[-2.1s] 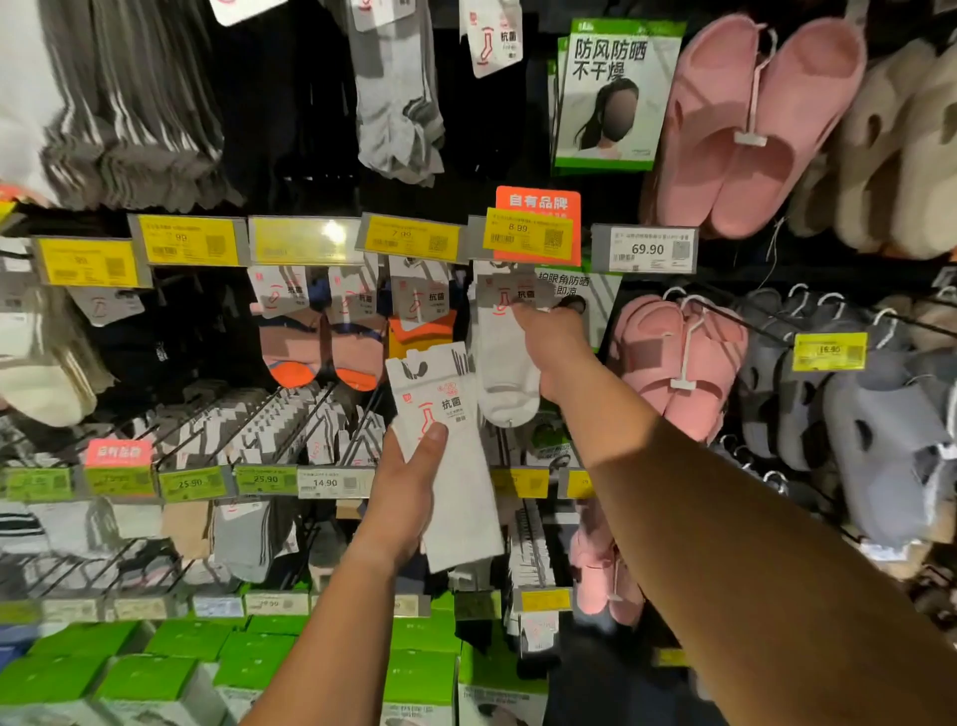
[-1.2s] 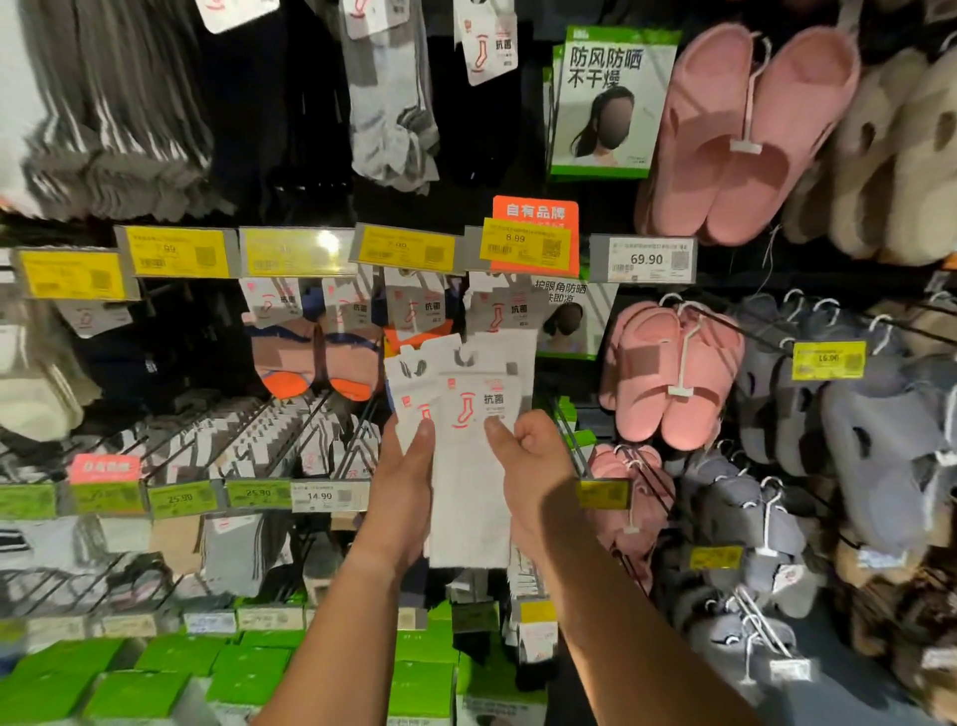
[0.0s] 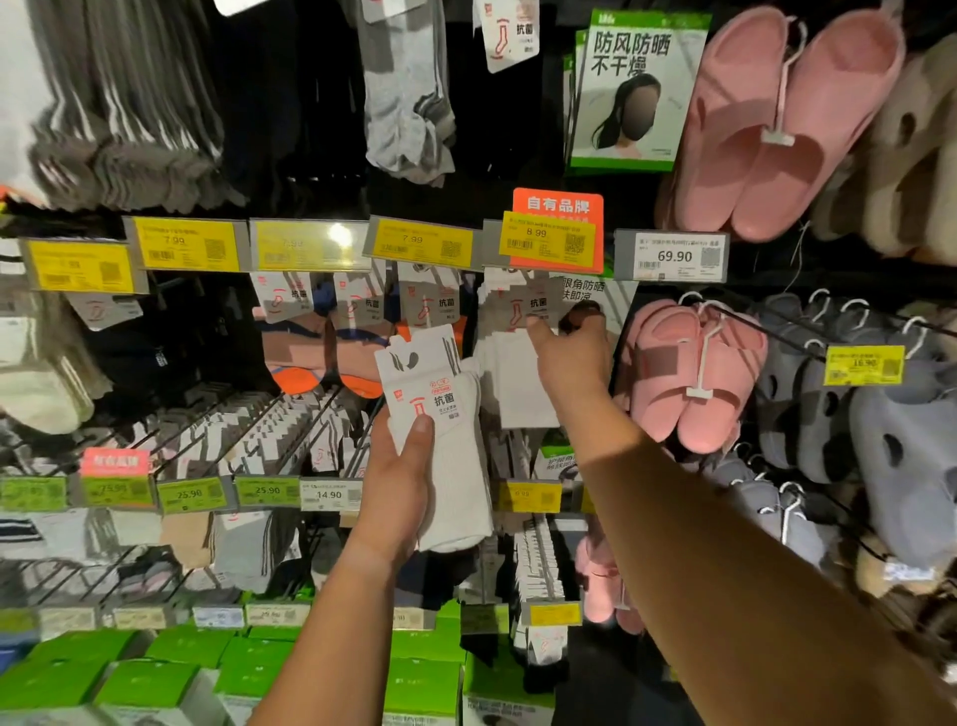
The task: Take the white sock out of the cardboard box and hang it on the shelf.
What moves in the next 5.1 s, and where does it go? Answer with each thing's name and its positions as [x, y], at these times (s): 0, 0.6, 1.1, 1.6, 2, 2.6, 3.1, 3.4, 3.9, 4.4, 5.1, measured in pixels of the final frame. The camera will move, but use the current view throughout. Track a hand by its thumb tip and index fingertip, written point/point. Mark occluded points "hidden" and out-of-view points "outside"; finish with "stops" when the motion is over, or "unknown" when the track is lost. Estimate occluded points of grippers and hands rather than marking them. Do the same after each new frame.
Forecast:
white sock pair: [522, 356] [528, 322] hidden hidden hidden hidden hidden hidden hidden hidden hidden
white sock pair: [444, 446] [482, 444] [528, 369] [515, 354] [522, 339] hidden hidden hidden hidden hidden hidden
white sock pair: hidden [426, 424] [443, 442] [441, 439] [452, 436] [524, 377] [516, 360] [513, 351] [513, 351] hidden hidden
white sock pair: hidden hidden hidden hidden hidden [444, 420] [439, 416] [443, 421] [492, 424] [528, 371] [527, 328]
white sock pair: hidden hidden hidden hidden hidden hidden hidden hidden [436, 390] [442, 399] [475, 412]
left hand: [423, 420]/[418, 394] [423, 417]/[431, 397] [417, 413]/[421, 385] [416, 411]/[418, 386] [440, 409]/[432, 381] [417, 405]/[422, 381] [409, 405]/[412, 383] [417, 406]/[412, 390] [428, 391]/[440, 378] [410, 392]/[422, 376] [452, 392]/[466, 388]
right hand: [532, 314]/[564, 323] [497, 421]/[501, 418] [541, 327]/[553, 349] [525, 314]/[543, 329] [447, 405]/[470, 404] [540, 349]/[547, 339] [530, 313]/[548, 331] [534, 320]/[558, 336] [497, 400]/[499, 389] [543, 326]/[541, 332] [508, 372]/[506, 382]

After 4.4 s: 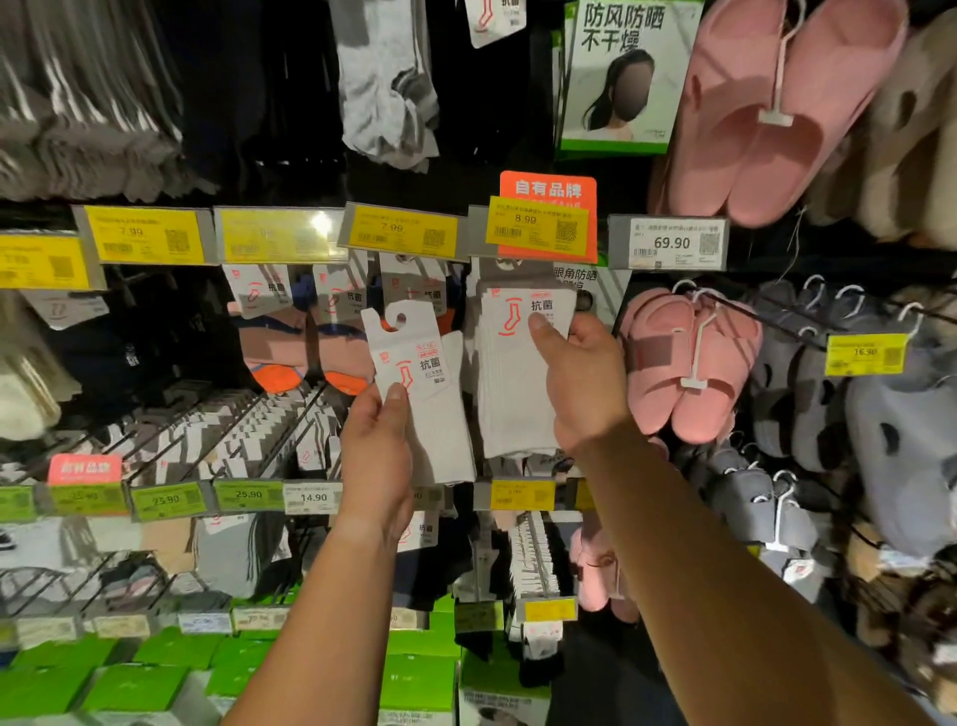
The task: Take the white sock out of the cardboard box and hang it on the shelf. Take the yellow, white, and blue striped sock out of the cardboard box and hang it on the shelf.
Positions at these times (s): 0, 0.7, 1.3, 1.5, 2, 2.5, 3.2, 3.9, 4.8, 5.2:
white sock pair: [519, 367] [517, 321] hidden hidden hidden hidden hidden hidden hidden hidden
white sock pair: [429, 397] [463, 411] [521, 349] [525, 358] [514, 345] [512, 346] [517, 351] [506, 345] stops
left hand: [395, 390]/[408, 373] [439, 390]/[454, 385] [502, 313]/[507, 326] [506, 316]/[506, 335] [498, 313]/[486, 342] [470, 285]/[511, 291] [483, 308]/[515, 311] [464, 448]/[457, 472] outside outside
right hand: [534, 318]/[532, 325] [498, 368]/[496, 378] [533, 308]/[531, 322] [534, 312]/[530, 329] [526, 309]/[539, 333] [550, 322]/[547, 334] [523, 303]/[517, 318] [580, 466]/[572, 450] unknown

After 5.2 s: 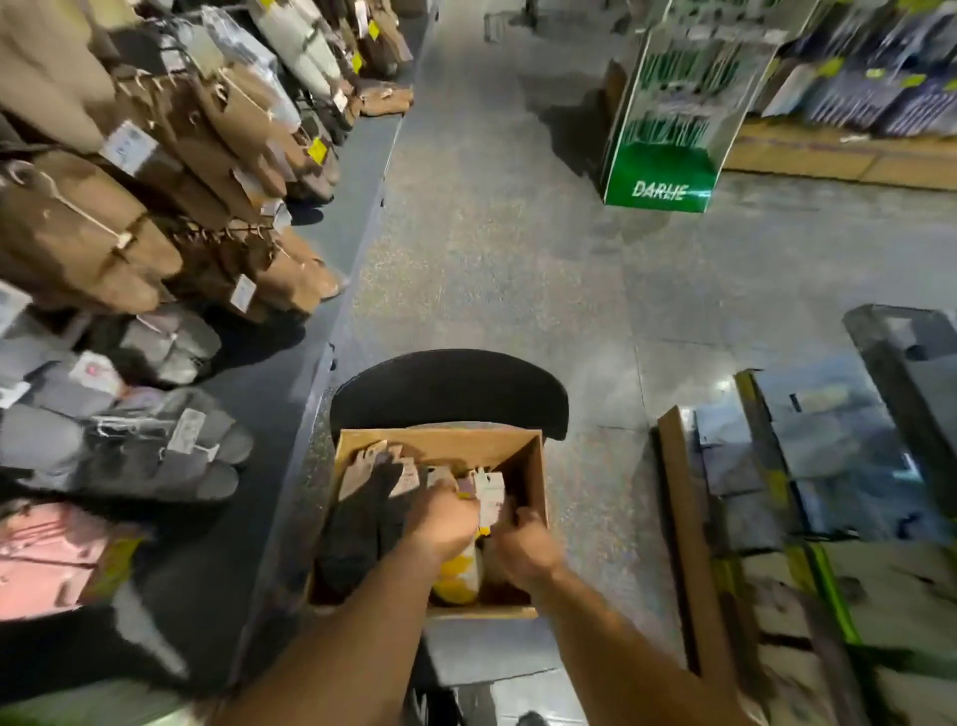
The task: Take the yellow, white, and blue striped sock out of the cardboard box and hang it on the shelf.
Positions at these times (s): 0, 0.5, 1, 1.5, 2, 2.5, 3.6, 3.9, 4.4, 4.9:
yellow, white and blue striped sock pair: [456, 554] [454, 541] [453, 537] [485, 489] [428, 488] [406, 488] hidden hidden hidden hidden
left hand: [474, 489]/[468, 498] [458, 505]/[463, 500] [460, 508]/[467, 498] [483, 439]/[482, 441] [430, 476]/[414, 448] [410, 479]/[396, 451] outside unknown
right hand: [499, 518]/[511, 513] [486, 517]/[496, 507] [488, 498]/[491, 492] [482, 451]/[474, 439] [444, 541]/[459, 534] [488, 503]/[498, 499] outside unknown

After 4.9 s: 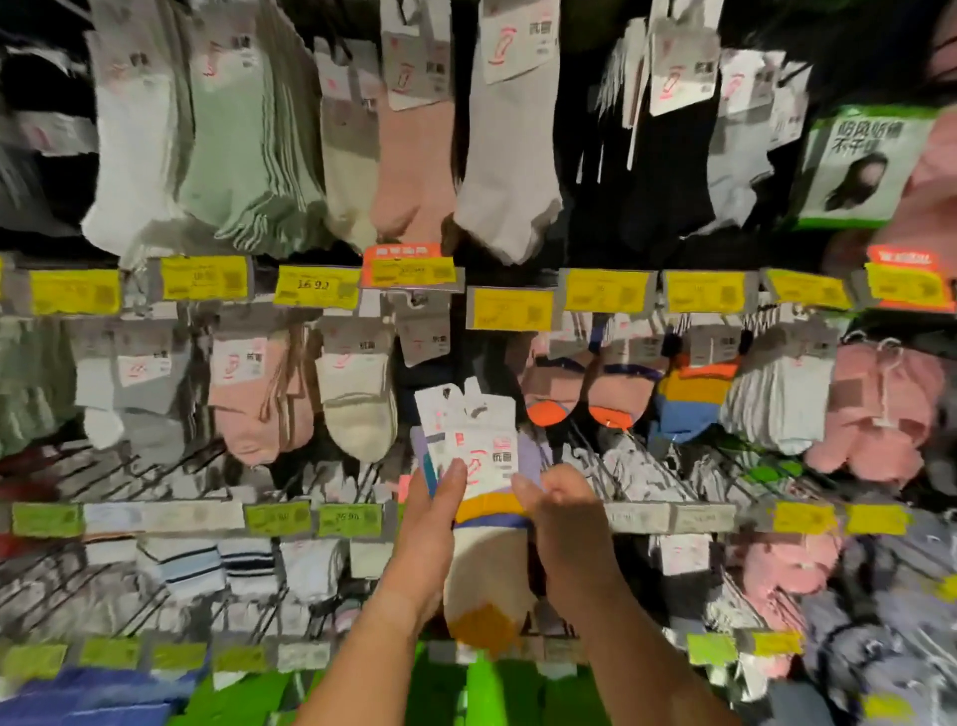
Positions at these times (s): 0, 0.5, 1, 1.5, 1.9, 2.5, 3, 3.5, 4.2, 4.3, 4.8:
yellow, white and blue striped sock pair: [487, 527] [475, 509] [501, 485] [513, 431] [488, 388] [494, 361] hidden hidden hidden hidden hidden
yellow, white and blue striped sock pair: hidden hidden [439, 494] [431, 497] [433, 484] [472, 472] [510, 428] [495, 395] [494, 372] stops
yellow, white and blue striped sock pair: hidden hidden hidden hidden hidden hidden [440, 466] [432, 462] [445, 427] [449, 424] [468, 447]
left hand: [461, 451]/[446, 433] [453, 438]/[455, 430] [438, 465]/[424, 439] [424, 468]/[404, 435] [425, 457]/[407, 423] [441, 428]/[448, 428] [414, 444]/[426, 432] [410, 439]/[424, 423] [408, 412]/[452, 421] [421, 418]/[461, 417] [435, 415]/[467, 419]
right hand: [513, 474]/[524, 500] [493, 470]/[499, 468] [514, 428]/[512, 414] [522, 380]/[523, 374] [499, 359]/[526, 337] [479, 448]/[487, 461] [527, 399]/[535, 404] [509, 372]/[508, 371] [400, 451]/[453, 410] [404, 462]/[456, 411] [466, 486]/[453, 452]

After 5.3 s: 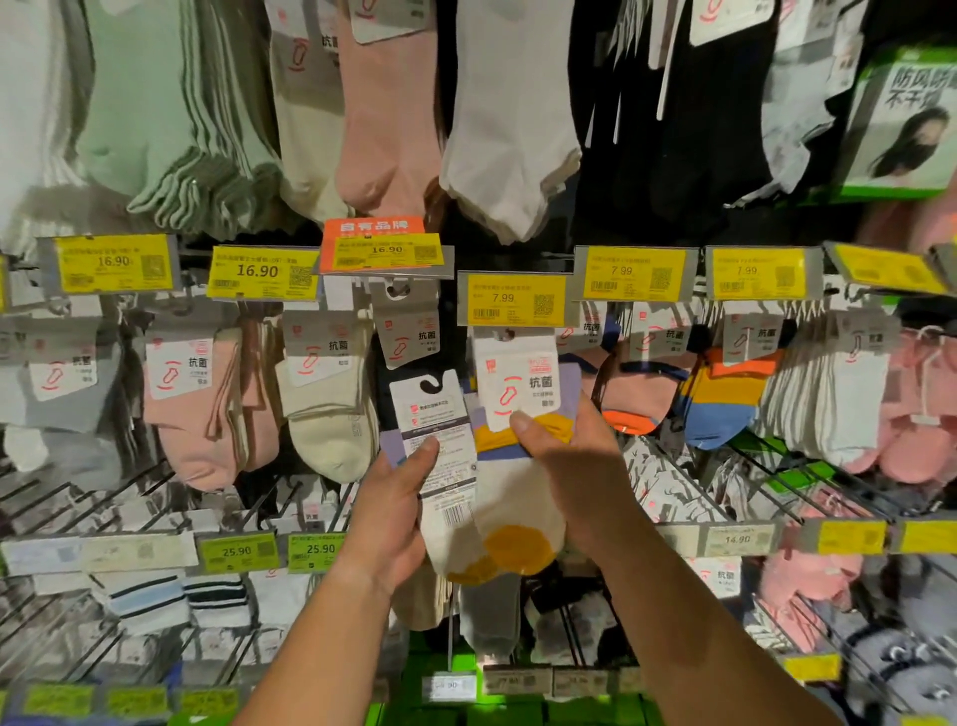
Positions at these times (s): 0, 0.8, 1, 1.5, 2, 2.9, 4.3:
yellow, white and blue striped sock pair: [519, 449] [491, 392] [494, 366] [494, 366] hidden hidden hidden
yellow, white and blue striped sock pair: [446, 479] [427, 494] [431, 483] [500, 475] [510, 441] [499, 407] hidden
left hand: [439, 444]/[449, 416] [416, 461]/[425, 436] [420, 449]/[431, 429] [469, 444]/[464, 432] [493, 386]/[511, 395] [477, 384]/[475, 410] unknown
right hand: [515, 414]/[522, 389] [520, 384]/[519, 376] [488, 421]/[506, 396] [505, 455]/[506, 441] [530, 375]/[529, 376] [532, 386]/[526, 391] unknown

